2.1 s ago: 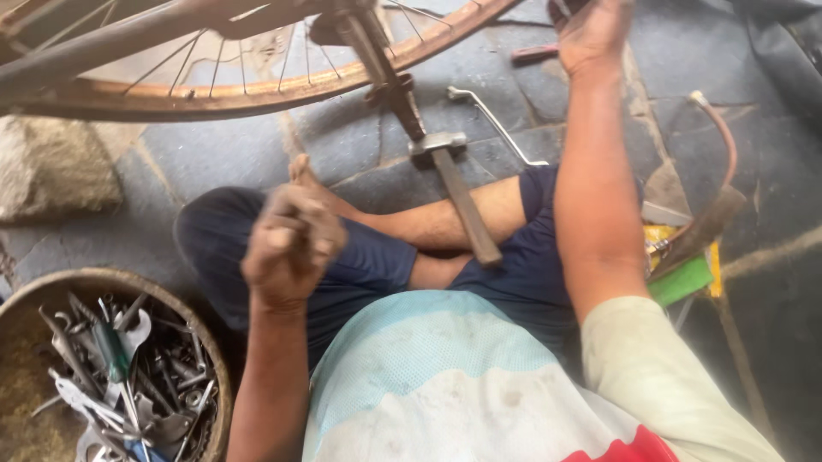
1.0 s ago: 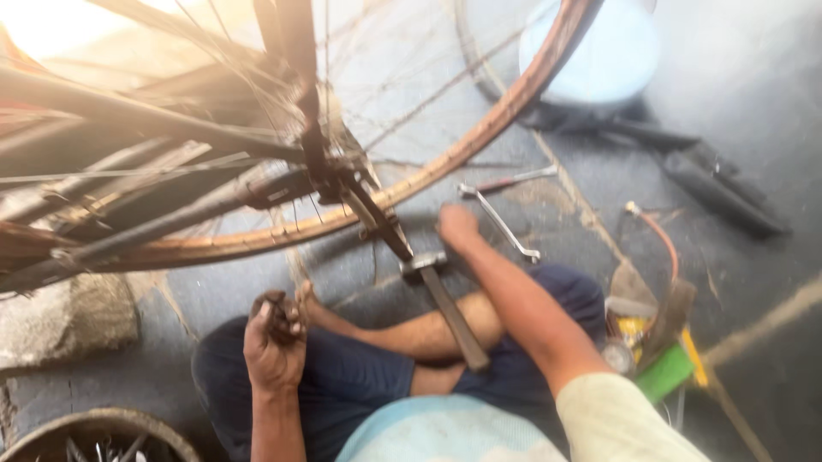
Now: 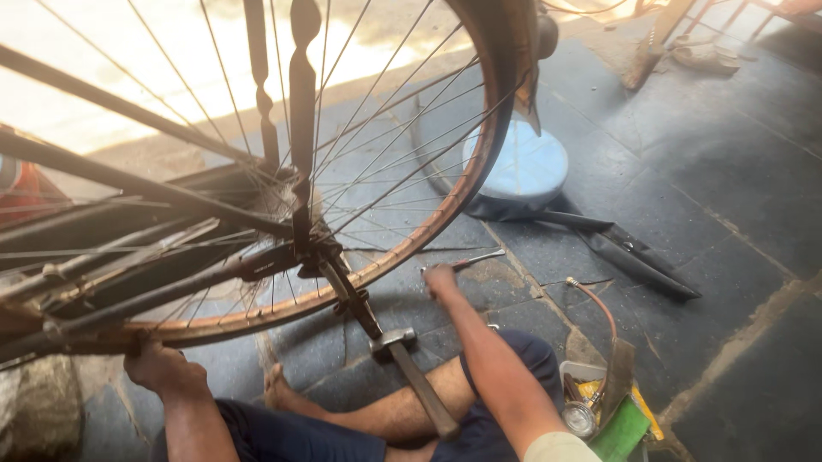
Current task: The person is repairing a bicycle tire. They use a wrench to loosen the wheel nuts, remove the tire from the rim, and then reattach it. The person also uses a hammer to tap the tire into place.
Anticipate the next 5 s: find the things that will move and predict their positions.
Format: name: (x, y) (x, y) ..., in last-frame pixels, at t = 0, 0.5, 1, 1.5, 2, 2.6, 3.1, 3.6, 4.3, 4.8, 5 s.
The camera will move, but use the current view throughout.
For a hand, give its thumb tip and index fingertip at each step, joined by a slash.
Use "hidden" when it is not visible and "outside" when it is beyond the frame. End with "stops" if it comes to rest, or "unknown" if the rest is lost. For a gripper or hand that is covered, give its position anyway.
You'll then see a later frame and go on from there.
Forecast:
rusty spoked bicycle rear wheel: (283, 199) (270, 192) (309, 190) (314, 204) (286, 235) (289, 251) stops
flat brown rasp strip: (618, 379) (618, 379) (618, 379) (618, 379) (618, 379) (618, 379) (618, 379) (618, 379) (603, 353) (631, 361) (631, 361)
green sandpaper sheet: (620, 431) (620, 431) (620, 431) (620, 431) (620, 431) (620, 431) (620, 431) (620, 431) (579, 437) (582, 452) outside
pressure gauge with orange hose: (610, 331) (610, 331) (610, 331) (610, 331) (610, 331) (610, 331) (610, 331) (610, 331) (610, 331) (610, 331) (623, 373)
yellow packet: (646, 413) (646, 413) (646, 413) (646, 413) (646, 413) (646, 413) (646, 413) (646, 413) (646, 413) (601, 367) (607, 385)
left hand: (141, 330)/(142, 324) (180, 335)/(172, 327) (177, 315)/(157, 343) (162, 311)/(138, 336) (163, 320)/(160, 306) (298, 355)/(320, 351) (363, 342)/(378, 351) (332, 371)/(341, 358) (347, 347)/(360, 349) (340, 351)/(354, 354) (337, 349)/(350, 350)
right hand: (421, 270)/(422, 271) (411, 246)/(408, 234) (437, 234)/(431, 227) (429, 238)/(424, 232) (428, 249)/(424, 242) (423, 306)/(418, 293) (520, 346)/(521, 336) (590, 336)/(600, 331) (549, 398)/(548, 396) (565, 395)/(562, 383) (576, 410)/(574, 410)

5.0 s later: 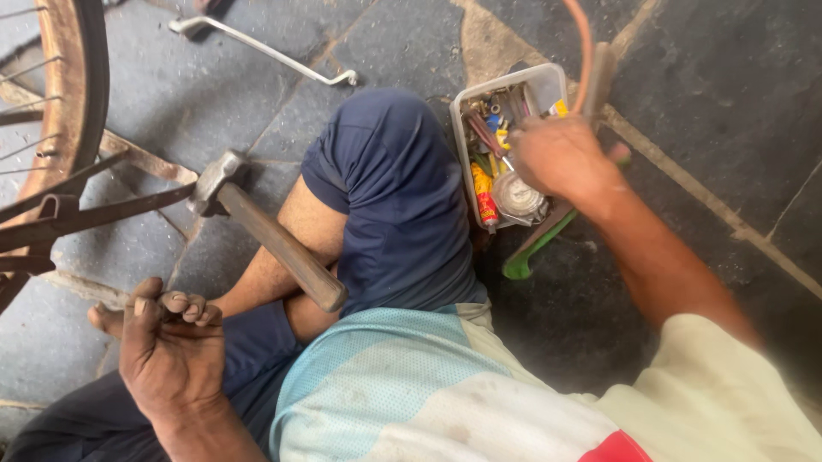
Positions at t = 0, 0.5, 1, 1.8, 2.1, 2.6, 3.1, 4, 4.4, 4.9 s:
rusty spoked bicycle rear wheel: (51, 122) (51, 122) (51, 122) (51, 122) (51, 122) (51, 122) outside outside outside outside
pressure gauge with orange hose: (578, 103) (571, 80) stops
left hand: (137, 303)/(156, 292) (172, 292)/(168, 272) (164, 297)/(169, 274) (172, 291)/(177, 266) (179, 283)/(183, 261) (189, 259)/(202, 232) (63, 115)/(54, 94) (30, 52)/outside outside outside
right hand: (522, 151)/(522, 148) (513, 131)/(499, 117) (527, 150)/(525, 155) (527, 134)/(527, 134) (524, 126)/(517, 125) (502, 157)/(510, 148) (499, 143)/(501, 134) outside/(46, 13) outside outside

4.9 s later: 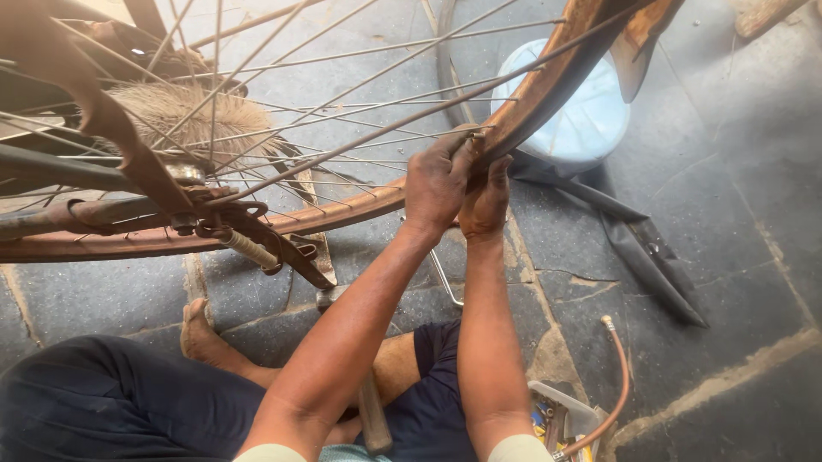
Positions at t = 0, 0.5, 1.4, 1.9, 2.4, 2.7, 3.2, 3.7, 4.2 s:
left hand: (472, 139)/(474, 124) (476, 140)/(476, 132) (477, 135)/(470, 135) (476, 139)/(473, 132) (478, 148)/(465, 125) (494, 144)/(476, 133) (475, 149)/(467, 133) (473, 144)/(464, 147) (473, 140)/(463, 148)

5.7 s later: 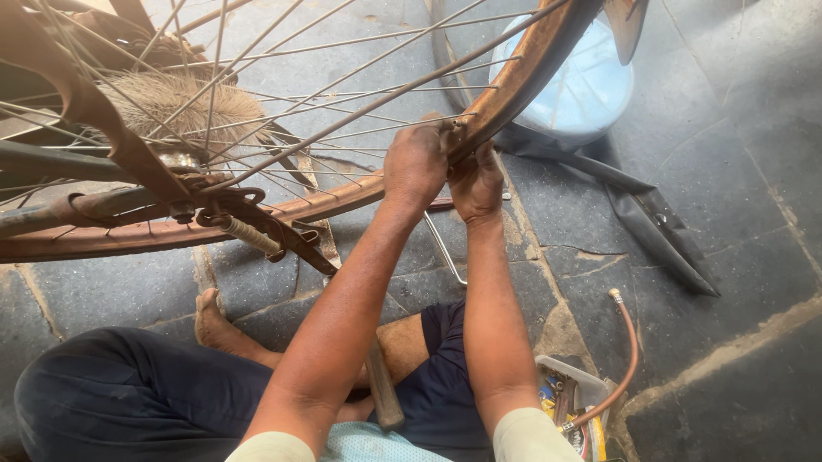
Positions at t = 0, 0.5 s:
left hand: (453, 130)/(453, 125) (375, 283)/(387, 271)
right hand: (488, 143)/(463, 130) (466, 131)/(469, 118)

